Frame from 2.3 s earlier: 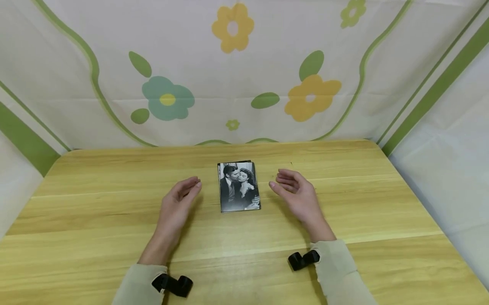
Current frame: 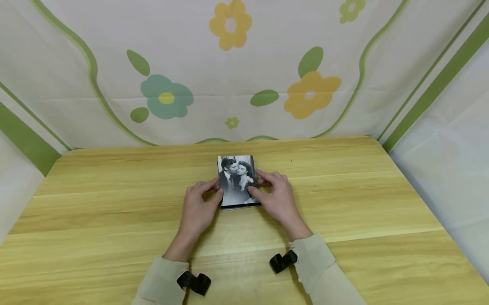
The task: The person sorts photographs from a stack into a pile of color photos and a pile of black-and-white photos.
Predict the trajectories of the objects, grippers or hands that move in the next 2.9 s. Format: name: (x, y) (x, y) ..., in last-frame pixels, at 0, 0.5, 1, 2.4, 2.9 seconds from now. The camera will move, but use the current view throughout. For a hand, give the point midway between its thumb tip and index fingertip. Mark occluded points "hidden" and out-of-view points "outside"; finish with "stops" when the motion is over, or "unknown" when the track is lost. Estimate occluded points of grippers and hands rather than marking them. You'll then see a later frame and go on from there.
black-and-white photo of an embracing couple: (238, 180) (238, 174) (276, 170) (297, 181) (297, 180)
left hand: (219, 185) (218, 179) (260, 177) (287, 190) (280, 183)
right hand: (252, 181) (253, 173) (293, 170) (313, 182) (313, 176)

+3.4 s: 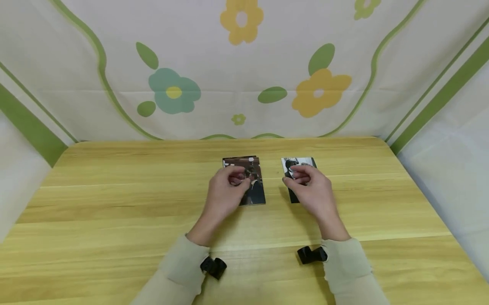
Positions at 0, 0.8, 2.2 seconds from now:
left hand: (247, 177) (216, 185) (225, 185)
right hand: (289, 174) (267, 179) (258, 182)

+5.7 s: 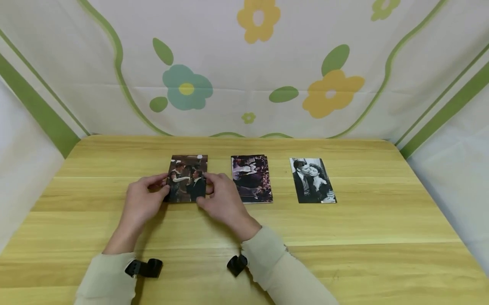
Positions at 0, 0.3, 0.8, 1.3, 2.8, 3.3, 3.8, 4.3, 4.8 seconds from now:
left hand: (166, 181) (167, 181) (167, 182) (171, 173) (232, 180) stops
right hand: (199, 187) (199, 186) (201, 185) (204, 182) (271, 180) (269, 180) stops

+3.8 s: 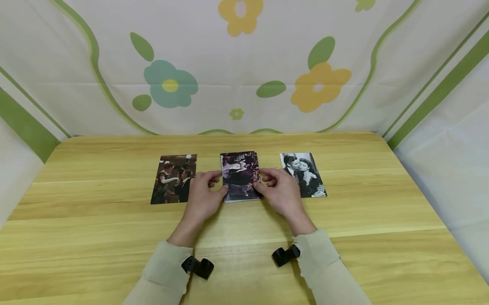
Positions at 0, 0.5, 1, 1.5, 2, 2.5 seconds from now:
purple-toned color photo: (241, 176) (241, 176) (241, 175) (242, 172) (242, 161) (234, 162)
left hand: (223, 181) (224, 180) (225, 178) (225, 175) (223, 165) (212, 163)
right hand: (257, 178) (257, 178) (257, 178) (257, 176) (260, 166) (250, 167)

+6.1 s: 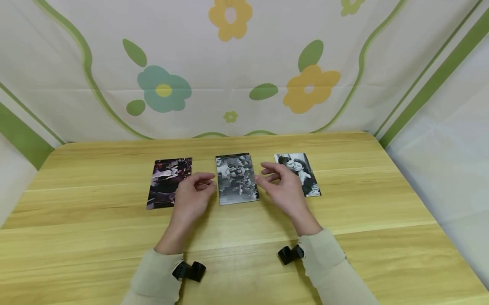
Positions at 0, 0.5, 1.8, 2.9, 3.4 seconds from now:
black-and-white photo of a crowd: (237, 179) (237, 179) (237, 178) (237, 176) (235, 167)
left hand: (214, 182) (219, 184) (219, 185) (218, 180) (214, 170)
right hand: (257, 172) (253, 178) (250, 181) (253, 178) (254, 168)

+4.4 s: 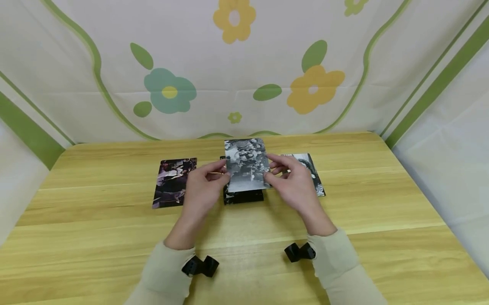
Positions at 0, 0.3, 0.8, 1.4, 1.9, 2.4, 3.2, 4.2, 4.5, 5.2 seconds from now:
black-and-white photo of a crowd: (247, 164) (281, 158) (303, 161) (301, 175) stops
left hand: (228, 169) (263, 161) (287, 164) (286, 178) (285, 179) (289, 175) (242, 169) (219, 181) (223, 183) (224, 183)
right hand: (266, 165) (298, 160) (321, 161) (319, 175) (319, 177) (319, 172) (277, 167) (257, 180) stops

